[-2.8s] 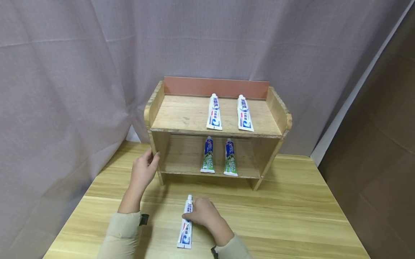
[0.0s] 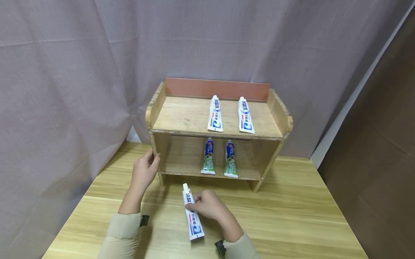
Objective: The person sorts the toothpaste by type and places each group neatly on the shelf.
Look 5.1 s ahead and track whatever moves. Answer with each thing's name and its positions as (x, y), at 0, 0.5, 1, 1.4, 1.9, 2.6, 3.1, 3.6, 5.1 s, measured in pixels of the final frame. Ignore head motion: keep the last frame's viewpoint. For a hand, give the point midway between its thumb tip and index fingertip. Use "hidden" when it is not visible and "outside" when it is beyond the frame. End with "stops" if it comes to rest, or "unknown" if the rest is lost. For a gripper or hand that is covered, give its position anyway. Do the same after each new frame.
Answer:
white and blue toothpaste tube: (192, 212) (192, 210) (192, 205) (191, 198) (190, 187) (189, 178) (189, 170) (188, 163) (180, 106)
right hand: (197, 207) (197, 204) (197, 198) (196, 191) (195, 181) (194, 172) (194, 165) (193, 157) (188, 103)

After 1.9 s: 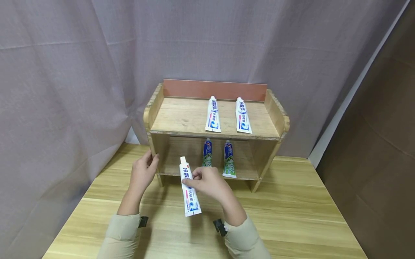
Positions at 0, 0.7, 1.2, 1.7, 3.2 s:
white and blue toothpaste tube: (189, 187) (187, 178) (188, 171) (186, 163) (178, 107)
right hand: (194, 181) (192, 173) (193, 165) (191, 158) (185, 104)

